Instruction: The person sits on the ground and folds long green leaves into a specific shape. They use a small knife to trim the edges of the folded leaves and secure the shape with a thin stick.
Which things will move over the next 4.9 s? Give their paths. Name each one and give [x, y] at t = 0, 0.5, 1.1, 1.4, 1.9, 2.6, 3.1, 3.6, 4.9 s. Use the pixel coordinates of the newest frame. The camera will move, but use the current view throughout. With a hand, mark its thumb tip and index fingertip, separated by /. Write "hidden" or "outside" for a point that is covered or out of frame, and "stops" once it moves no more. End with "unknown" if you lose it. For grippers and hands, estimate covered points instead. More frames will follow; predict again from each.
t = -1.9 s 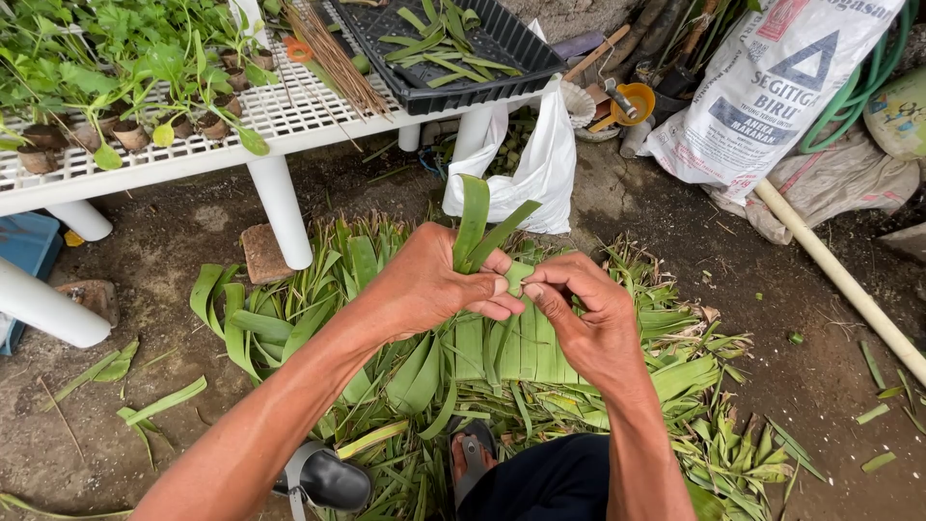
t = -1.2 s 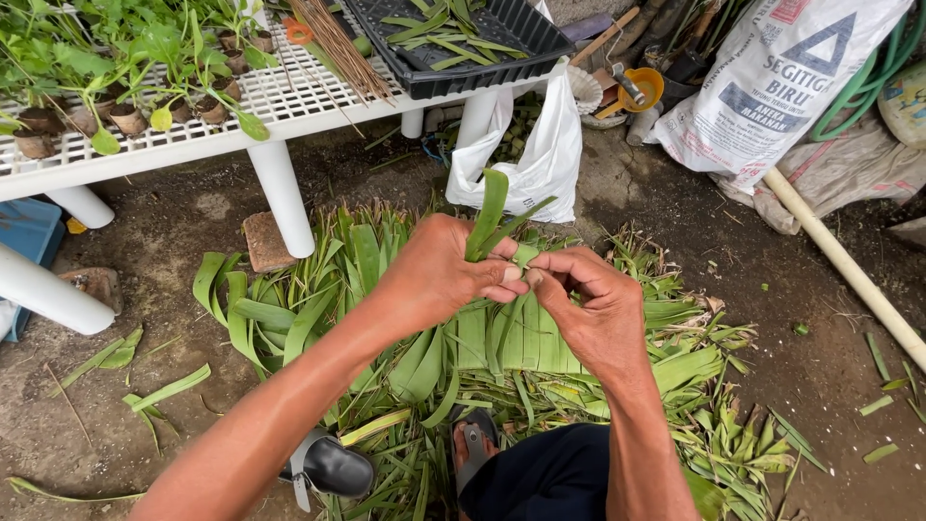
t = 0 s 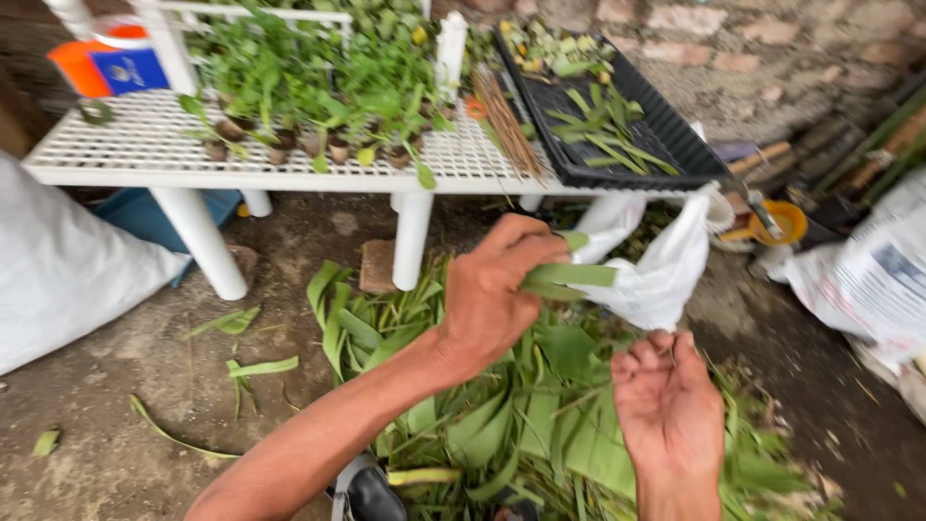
green leaf strip: [570, 275] [561, 291] [552, 306] [580, 341] [566, 384] [549, 332] [518, 333] [525, 381] [586, 376]
green leaf strip: [551, 291] [535, 306] [520, 321] [545, 356] [520, 354] [493, 293] hidden hidden [537, 389]
thin wooden stick: hidden hidden [613, 353] [633, 370] hidden hidden [582, 392] [575, 405] [640, 401]
right hand: [682, 333]/[673, 339] [566, 323]/[566, 320] [583, 338]/[589, 319] [594, 344]/[597, 328] [613, 348]/[606, 340] [578, 359]/[572, 347] [564, 398]/[544, 371] [552, 421]/[548, 359] [608, 361]/[613, 342]

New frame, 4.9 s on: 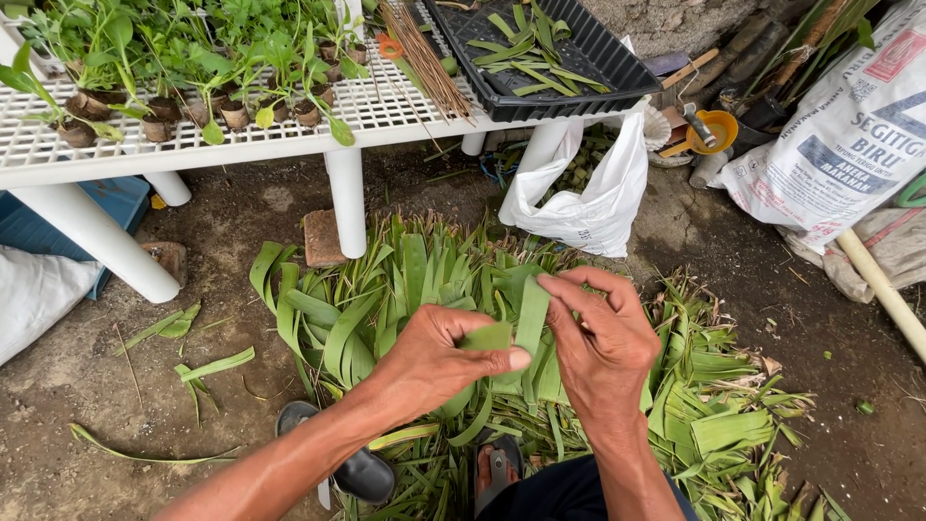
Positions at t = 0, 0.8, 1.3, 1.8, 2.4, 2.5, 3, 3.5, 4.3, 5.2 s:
green leaf strip: [531, 316] [494, 315] [502, 312] [497, 314] [476, 287] [476, 285] [490, 285] [496, 278] [506, 328] [497, 287]
green leaf strip: [485, 337] [457, 314] [446, 283] [447, 286] [412, 265] [412, 265] [439, 275] [440, 274] [446, 273] [460, 261]
thin wooden stick: [584, 330] [562, 318] [559, 321] [537, 307] [511, 291] [503, 295] [495, 300] [502, 313] [516, 337] hidden
left hand: [522, 358]/[514, 354] [474, 325]/[489, 269] [479, 312]/[497, 295] [498, 326]/[494, 319] [477, 306]/[473, 288] [475, 301]/[470, 280] [483, 299]/[482, 281] [485, 293]/[490, 276] [503, 336]/[504, 332] [485, 303]/[498, 302]
right hand: [550, 296]/[552, 277] [507, 314]/[518, 291] [504, 312]/[507, 303] [512, 309]/[507, 303] [523, 307]/[508, 273] [514, 306]/[503, 280] [504, 314]/[500, 293] [511, 300]/[505, 295] [526, 333]/[510, 329] [518, 302]/[508, 296]

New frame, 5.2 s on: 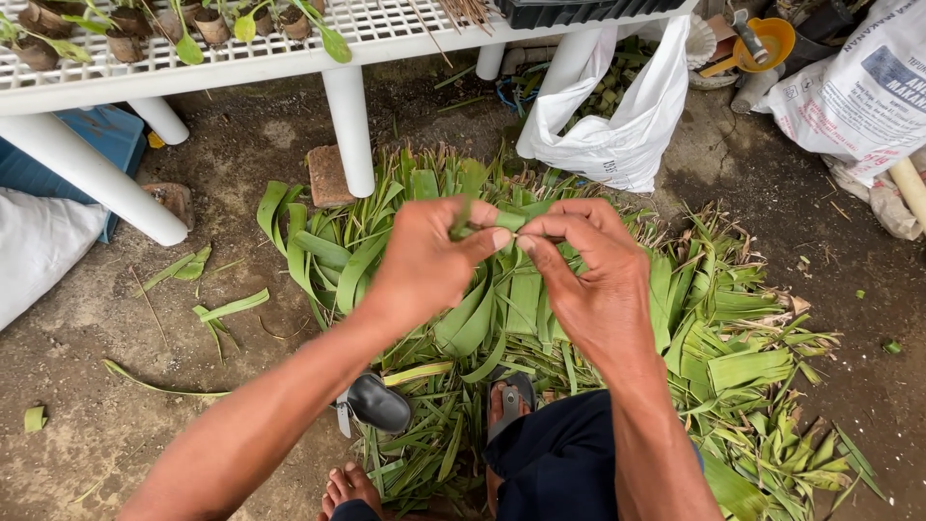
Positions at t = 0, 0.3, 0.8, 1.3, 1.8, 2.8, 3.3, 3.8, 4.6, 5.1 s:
green leaf strip: [509, 221] [507, 222] [379, 93] hidden hidden hidden hidden hidden hidden hidden
green leaf strip: [469, 192] [509, 254] [348, 204] [258, 12] [487, 264] [513, 242] [548, 245] [529, 247] [524, 246] [515, 254]
thin wooden stick: hidden hidden [553, 271] [554, 261] [554, 250] [597, 259] [604, 252] [592, 274] [591, 258] [579, 263]
left hand: [496, 239]/[511, 238] [488, 238]/[504, 241] [365, 144]/[361, 115] outside [468, 188]/[549, 237] [504, 249]/[507, 252] [512, 275]/[526, 272] [504, 231]/[513, 224] [502, 247]/[523, 219] [513, 254]/[505, 241]
right hand: [533, 238]/[521, 230] [518, 247]/[511, 245] [550, 237]/[551, 225] [547, 239]/[536, 234] [515, 242]/[527, 197] [570, 222]/[586, 188] [569, 229]/[565, 204] [541, 243]/[533, 216] [530, 241]/[536, 232] [524, 247]/[525, 229]

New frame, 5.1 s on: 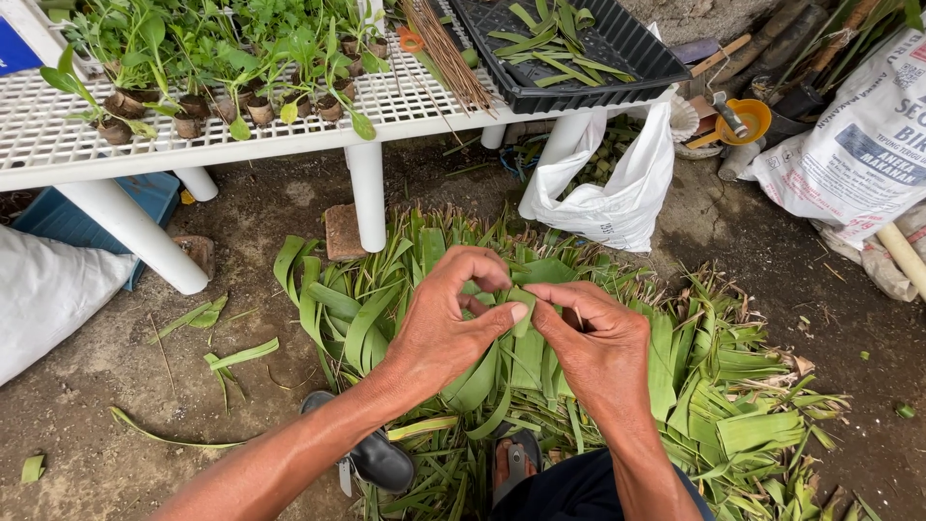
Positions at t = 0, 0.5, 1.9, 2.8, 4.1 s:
green leaf strip: [521, 308] [524, 300] [505, 270] [515, 297] [495, 320]
thin wooden stick: [579, 317] [576, 313] [531, 287] [515, 305] [498, 333]
left hand: [519, 308]/[512, 296] [516, 306]/[518, 305] [497, 283]/[494, 263] [508, 309]/[518, 298] [493, 325]/[493, 326]
right hand: [529, 302]/[529, 285] [529, 297]/[530, 290] [535, 302]/[528, 272] [518, 317]/[517, 300] [512, 329]/[492, 322]

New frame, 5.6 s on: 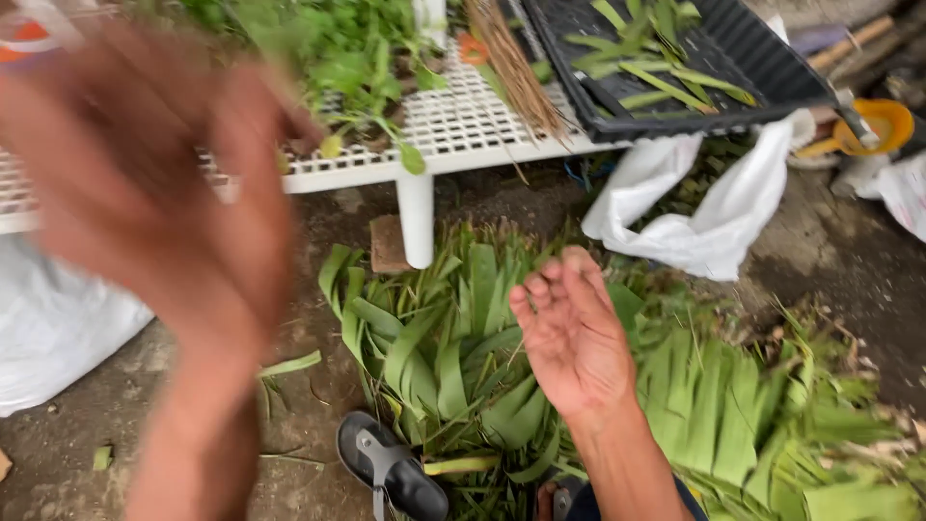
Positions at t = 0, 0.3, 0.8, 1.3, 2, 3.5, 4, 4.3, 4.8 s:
thin wooden stick: hidden hidden [622, 328] [731, 375] [818, 321] hidden outside [652, 244] [676, 354]
bunch of green leaf strips: hidden hidden hidden hidden hidden [625, 27] outside [601, 221] [602, 281]
left hand: [317, 142]/[315, 145] [459, 120]/[479, 109] [609, 373]/[618, 363] [734, 438]/[724, 432] [611, 359]/[597, 372] [586, 338]/[577, 368] [615, 275]/[574, 269] [599, 209]/[609, 198] [622, 215]/[640, 194]
right hand: [570, 265]/[570, 264] [609, 254]/[599, 231] [658, 290]/[639, 253] [762, 317]/[738, 294] [838, 294]/[818, 282] [627, 50]/[645, 56] outside [607, 239]/[605, 247] [631, 360]/[617, 349]

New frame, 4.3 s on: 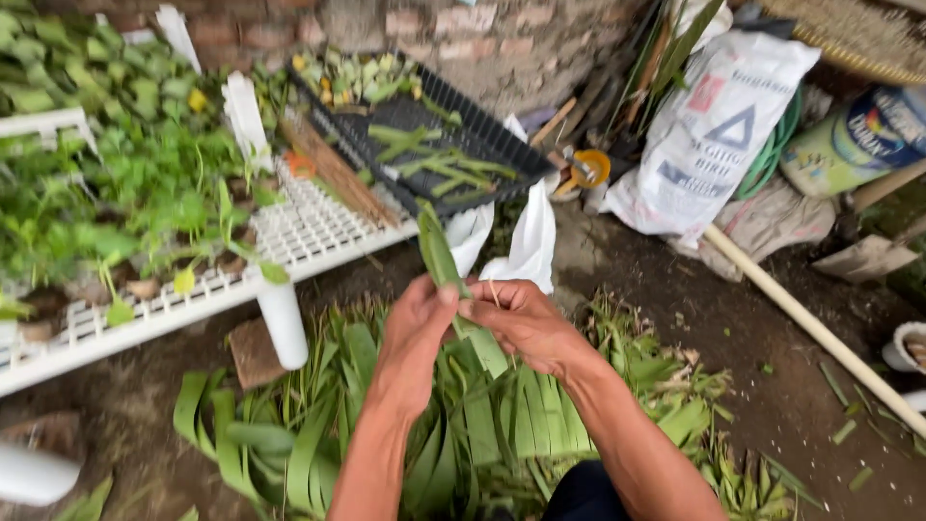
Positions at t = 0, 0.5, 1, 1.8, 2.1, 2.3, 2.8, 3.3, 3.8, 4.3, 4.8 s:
thin wooden stick: [495, 295] [537, 369] [577, 394] [591, 365] [595, 354] [602, 368] [590, 365] [577, 362] [582, 347] [582, 371] [566, 372]
bunch of green leaf strips: [456, 289] [471, 335] [350, 352] [538, 399] [531, 385] [532, 389] [449, 358] [493, 359] [528, 392] [520, 375] [532, 363]
left hand: [453, 285]/[455, 269] [470, 284]/[476, 264] [321, 304]/[355, 310] [554, 388]/[563, 400] [555, 378]/[561, 383] [566, 377]/[565, 385] [448, 336]/[466, 332] [494, 344]/[513, 352] [566, 376]/[563, 384] [488, 330]/[523, 330] [523, 340]/[526, 325]
right hand: [463, 301]/[464, 306] [510, 387]/[498, 382] [543, 411]/[533, 409] [569, 365]/[568, 343] [567, 354]/[557, 331] [558, 363]/[556, 352] [524, 469]/[524, 467] [538, 366]/[536, 349] [548, 353]/[541, 345] [541, 373]/[540, 356] [531, 372]/[534, 378]

